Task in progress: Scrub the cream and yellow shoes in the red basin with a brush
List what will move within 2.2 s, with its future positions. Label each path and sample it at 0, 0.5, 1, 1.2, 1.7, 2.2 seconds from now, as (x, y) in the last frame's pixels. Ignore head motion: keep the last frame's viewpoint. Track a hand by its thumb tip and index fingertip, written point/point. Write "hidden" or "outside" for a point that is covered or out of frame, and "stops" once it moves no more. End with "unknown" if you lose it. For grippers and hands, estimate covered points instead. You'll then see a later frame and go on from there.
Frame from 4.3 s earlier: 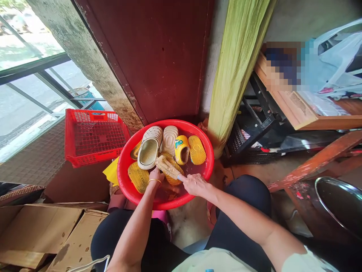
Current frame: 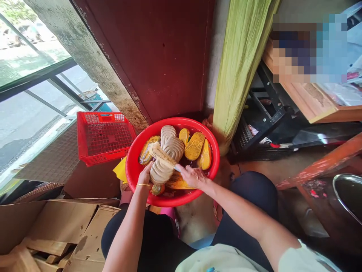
scrub brush with blue handle: (166, 159) (166, 160) (182, 140) (174, 151) (182, 152) (174, 158)
cream clog: (166, 162) (166, 162) (171, 161) (173, 161) (174, 163) (176, 165)
left hand: (154, 162)/(156, 162) (156, 163)/(161, 165) (174, 178)/(169, 171) (177, 180)/(175, 173) (175, 181)/(181, 173) (182, 184)/(185, 174)
right hand: (183, 174)/(177, 164) (184, 177)/(176, 167) (191, 160)/(188, 150) (189, 167)/(184, 157) (197, 164)/(190, 156) (193, 169)/(186, 161)

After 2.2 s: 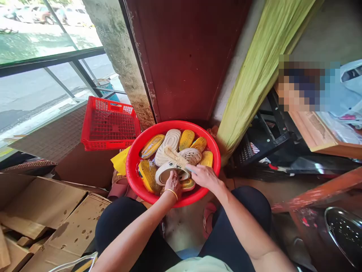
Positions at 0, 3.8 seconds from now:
scrub brush with blue handle: (178, 159) (192, 149)
left hand: (179, 186)/(183, 178) (189, 171)/(183, 176)
right hand: (195, 173)/(188, 164) (203, 160)/(199, 153)

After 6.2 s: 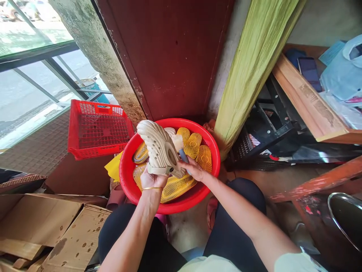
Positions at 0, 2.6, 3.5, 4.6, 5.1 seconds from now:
scrub brush with blue handle: (183, 155) hidden (197, 131) (180, 149) (162, 167)
cream clog: (161, 149) (172, 149) (195, 157) stops
cream clog: (173, 138) (173, 138) (173, 138) hidden (173, 168)
left hand: (150, 160)/(151, 149) (172, 166)/(160, 153) (185, 159)/(184, 159) unknown

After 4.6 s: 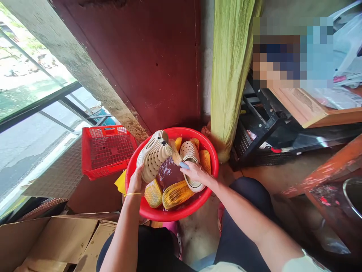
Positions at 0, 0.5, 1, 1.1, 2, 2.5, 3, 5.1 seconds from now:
scrub brush with blue handle: (177, 156) (161, 176) (164, 169) (161, 171) (174, 161) (176, 155) (178, 147) (158, 180)
cream clog: hidden (164, 173) (166, 174) (167, 174) (159, 179) (159, 174) (156, 174) (153, 175)
right hand: (183, 169)/(183, 169) (179, 188)/(173, 180) (181, 181)/(175, 175) (180, 182)/(173, 175) (184, 176)/(180, 169) (185, 170)/(182, 163) (188, 164)/(184, 156) (176, 195)/(170, 184)

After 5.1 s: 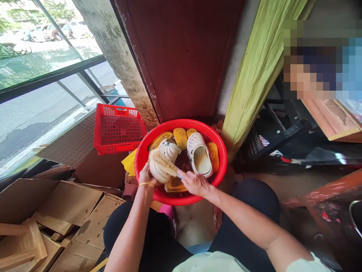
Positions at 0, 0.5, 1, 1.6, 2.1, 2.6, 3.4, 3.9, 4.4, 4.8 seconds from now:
scrub brush with blue handle: (167, 165) (180, 155) (169, 153) (173, 149) (178, 150) (171, 158) (158, 167) (169, 161) (174, 155) (173, 160)
cream clog: (164, 159) (171, 157) (169, 158) (168, 154) (167, 154) (163, 160) (168, 156) (167, 155) (173, 157) (170, 157)
left hand: (150, 159)/(158, 157) (165, 160)/(165, 153) (161, 160)/(165, 157) (175, 167)/(168, 157) (168, 165)/(160, 158) (156, 163)/(149, 162) (150, 164)/(157, 164) (163, 166)/(156, 160) (171, 174)/(159, 160) (168, 174)/(156, 159)
right hand: (183, 183)/(178, 171) (185, 175)/(182, 163) (185, 170)/(180, 160) (188, 165)/(185, 156) (189, 166)/(185, 157) (183, 172)/(179, 162) (179, 179)/(172, 171) (184, 175)/(180, 165) (184, 171)/(180, 161) (184, 174)/(181, 165)

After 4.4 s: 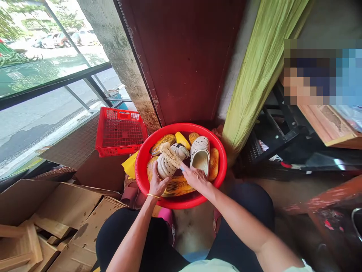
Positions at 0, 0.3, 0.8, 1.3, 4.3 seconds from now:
scrub brush with blue handle: (173, 158) (172, 163) (179, 174) (186, 178) (195, 152)
right hand: (183, 174)/(180, 164) (183, 177)/(180, 168) (193, 192)/(188, 182) (192, 187)/(190, 186) (202, 163)/(199, 160)

